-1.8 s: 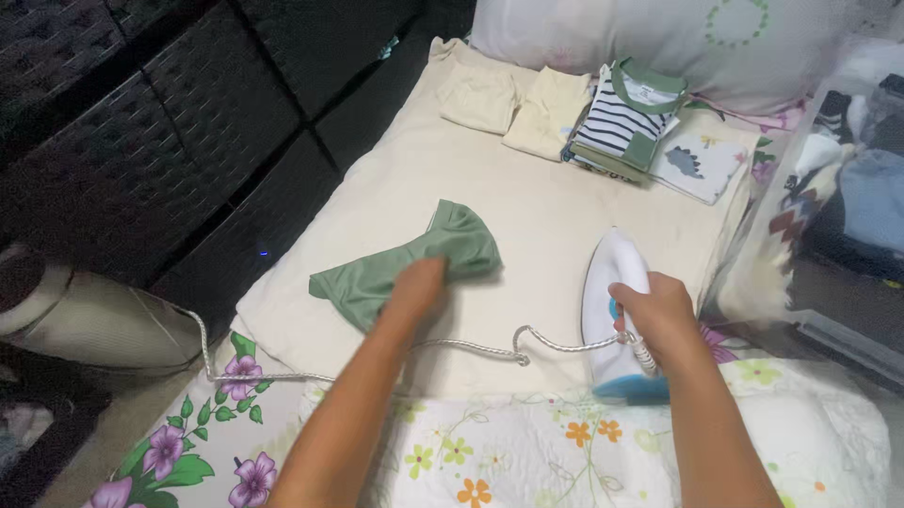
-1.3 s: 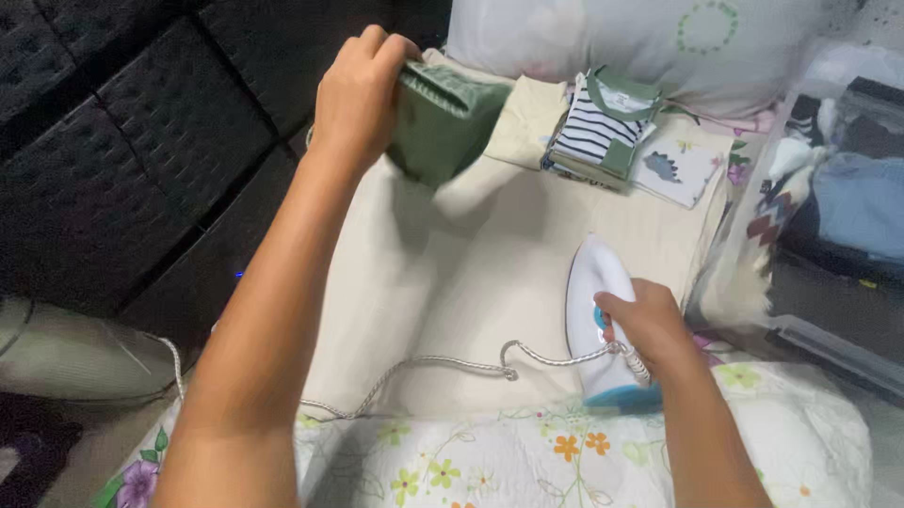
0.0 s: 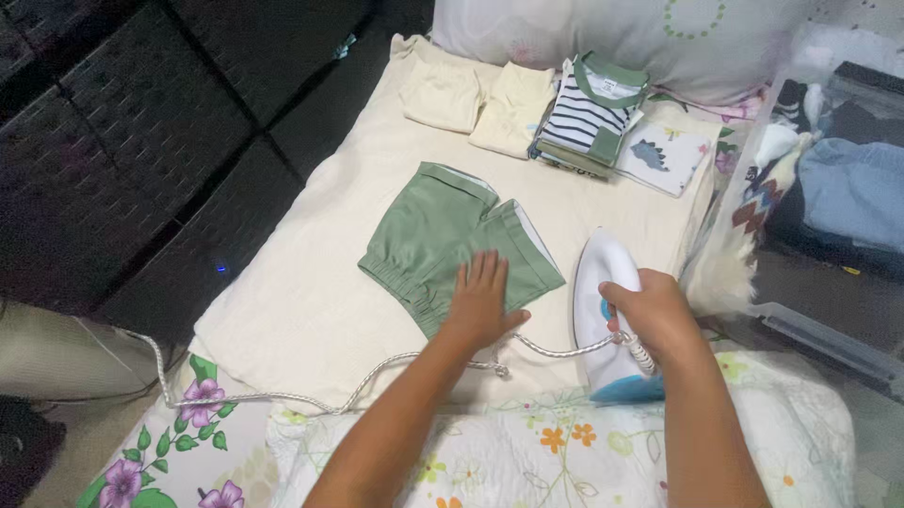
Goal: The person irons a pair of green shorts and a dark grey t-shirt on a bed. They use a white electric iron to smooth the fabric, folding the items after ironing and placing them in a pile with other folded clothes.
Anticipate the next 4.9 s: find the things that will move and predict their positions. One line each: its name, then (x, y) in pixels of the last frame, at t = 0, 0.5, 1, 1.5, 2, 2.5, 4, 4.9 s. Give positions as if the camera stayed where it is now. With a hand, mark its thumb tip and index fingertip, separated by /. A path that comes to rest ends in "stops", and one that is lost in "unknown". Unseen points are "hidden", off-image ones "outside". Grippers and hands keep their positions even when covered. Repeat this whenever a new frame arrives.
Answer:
white and blue electric iron: (612, 313) (610, 314) (550, 326) (545, 337) (538, 325) (530, 307) (520, 325) (496, 362)
left hand: (523, 309)/(499, 258) (499, 285)/(499, 263) (459, 376)/(461, 362) (419, 330)/(420, 304) (411, 329)/(420, 298) (417, 332)/(417, 306) (394, 311)/(412, 301) (406, 316)/(420, 301)
right hand: (603, 290)/(606, 296) (600, 291)/(604, 296) (531, 299)/(541, 306) (533, 310)/(545, 323) (527, 296)/(541, 311) (520, 277)/(534, 290) (505, 299)/(518, 306) (481, 352)/(487, 345)

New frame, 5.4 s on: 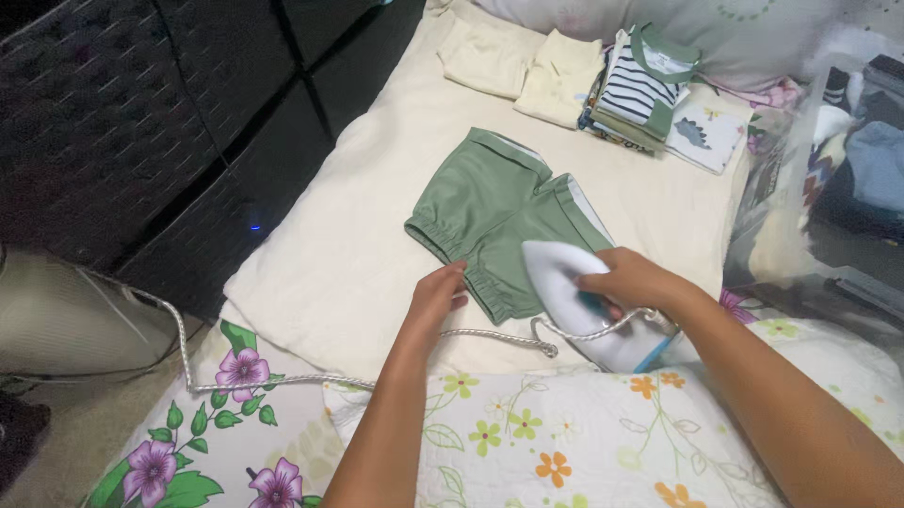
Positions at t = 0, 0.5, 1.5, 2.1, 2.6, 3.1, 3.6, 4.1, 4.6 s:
white and blue electric iron: (593, 303) (570, 313) (557, 301) (575, 285) (587, 276) (590, 286) (595, 290) (582, 290) (562, 300)
right hand: (578, 285)/(582, 290) (561, 306)/(565, 305) (541, 290)/(541, 286) (559, 261)/(570, 267) (576, 246)/(587, 259) (577, 255)/(585, 268) (585, 262)/(595, 276) (571, 270)/(577, 273) (551, 289)/(549, 287)

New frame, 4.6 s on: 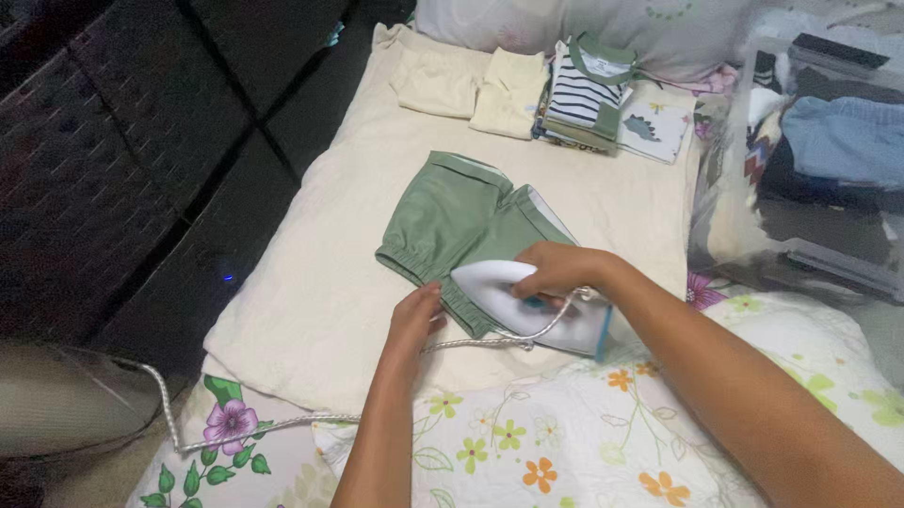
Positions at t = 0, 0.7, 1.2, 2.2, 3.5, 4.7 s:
green shorts: (468, 243) (468, 243) (468, 243) (479, 232) (472, 240) (453, 272)
white and blue electric iron: (533, 303) (593, 280) (592, 273) (610, 267) (616, 265) (608, 265)
left hand: (435, 293)/(441, 287) (441, 292)/(440, 280) (435, 293)/(436, 283) (426, 253)/(412, 224) (417, 212)/(396, 207) (420, 244)/(409, 246)
right hand: (520, 294)/(520, 292) (578, 256)/(587, 262) (577, 249)/(589, 258) (606, 237)/(613, 255) (610, 236)/(612, 254) (599, 241)/(609, 261)

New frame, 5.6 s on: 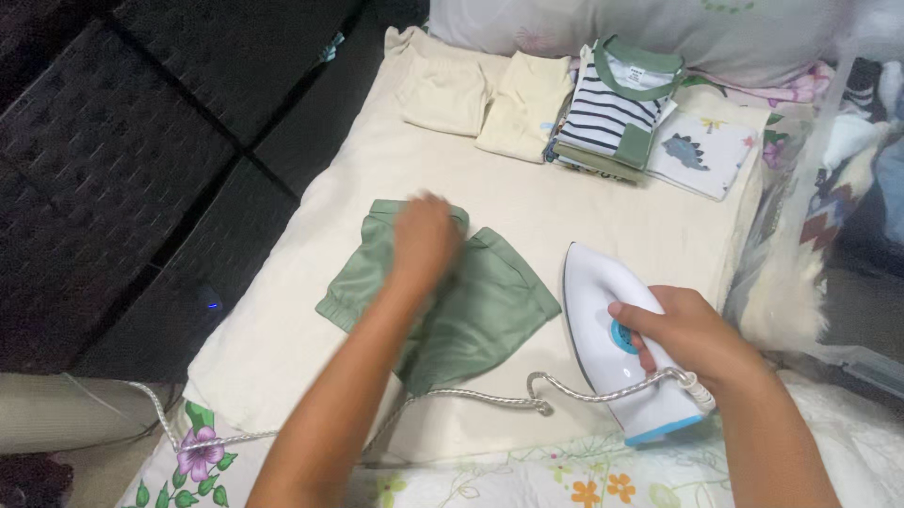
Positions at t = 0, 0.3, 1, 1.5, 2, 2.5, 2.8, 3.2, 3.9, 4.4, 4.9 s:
green shorts: (438, 289) (438, 292) (438, 292) (438, 292) (438, 292) (438, 292) (434, 295) (419, 295) (425, 304) stops
white and blue electric iron: (624, 341) (636, 342) (656, 341) (616, 353) (590, 328) (603, 325) (593, 307) (554, 288) (563, 328) (539, 346) (536, 355)
left hand: (451, 223)/(440, 216) (544, 331)/(529, 279) (565, 351)/(561, 303) (431, 394)/(430, 381) (406, 354)/(385, 353) (417, 347)/(425, 352) (418, 344)/(423, 339) (415, 343)/(415, 337) (413, 344)/(420, 335) (417, 340)/(419, 326) (408, 339)/(405, 316)
right hand: (614, 309)/(626, 331) (623, 308)/(637, 330) (643, 304)/(655, 327) (604, 328)/(622, 343) (565, 301)/(585, 310) (583, 306)/(602, 315) (578, 281)/(606, 297) (535, 262)/(558, 273) (546, 309)/(559, 313) (523, 327)/(534, 328) (513, 329)/(528, 335)

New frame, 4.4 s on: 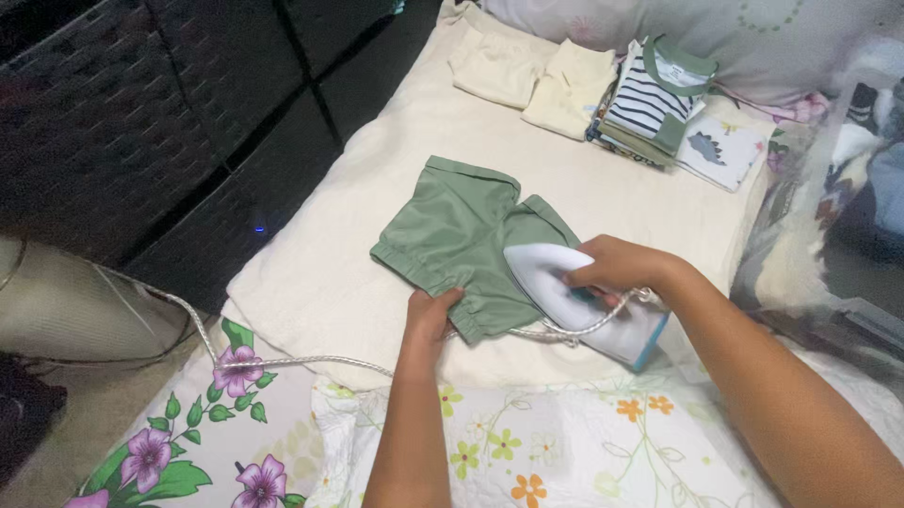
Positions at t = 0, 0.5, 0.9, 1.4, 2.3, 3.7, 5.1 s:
white and blue electric iron: (583, 299) (580, 306) (575, 301) (577, 299) (563, 287) (569, 319) (554, 316)
left hand: (460, 291)/(457, 281) (455, 287)/(449, 269) (456, 288)/(445, 268) (454, 291)/(433, 261) (476, 338)/(464, 365) (441, 279)/(414, 266) (445, 283)/(421, 268)
right hand: (572, 280)/(578, 285) (563, 281)/(571, 290) (561, 270)/(574, 286) (560, 269)/(572, 284) (547, 259)/(559, 271) (558, 316)/(558, 312) (543, 300)/(548, 303)

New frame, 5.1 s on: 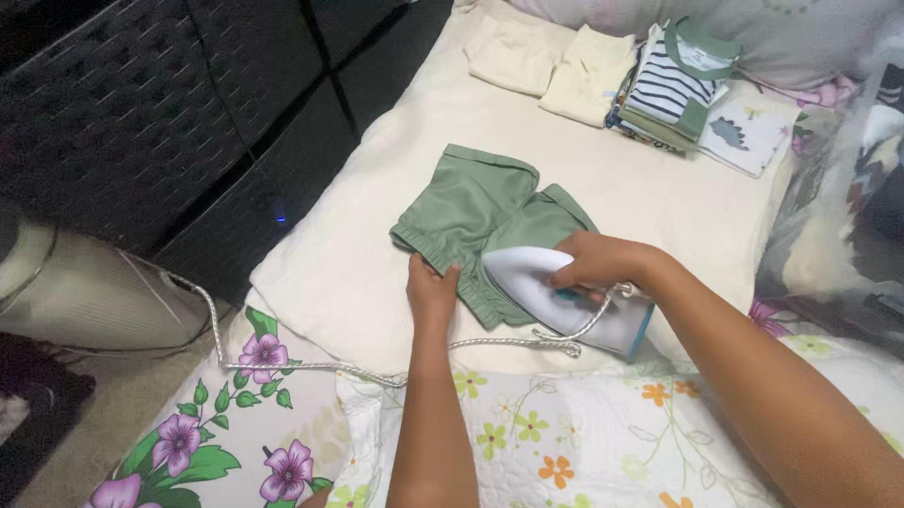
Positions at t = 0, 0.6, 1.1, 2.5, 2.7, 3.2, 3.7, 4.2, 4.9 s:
green shorts: (496, 234) (496, 234) (496, 234) (492, 229) (490, 232) (495, 235) (512, 220) (470, 142) (495, 203)
white and blue electric iron: (568, 295) (575, 294) (589, 298) (564, 287) (571, 283) (584, 270) (676, 249) (685, 248) (686, 256)
left hand: (458, 265)/(433, 251) (457, 266)/(432, 255) (455, 266)/(425, 253) (483, 301)/(475, 302) (483, 301)/(474, 303) (485, 301)/(474, 305) (464, 191)/(444, 179) (449, 49)/(443, 57) (469, 256)/(455, 261)
right hand: (557, 279)/(561, 282) (559, 275)/(571, 278) (569, 279)/(581, 283) (550, 268)/(561, 270) (558, 259)/(570, 267) (569, 244)/(583, 258) (682, 234)/(687, 253) stops

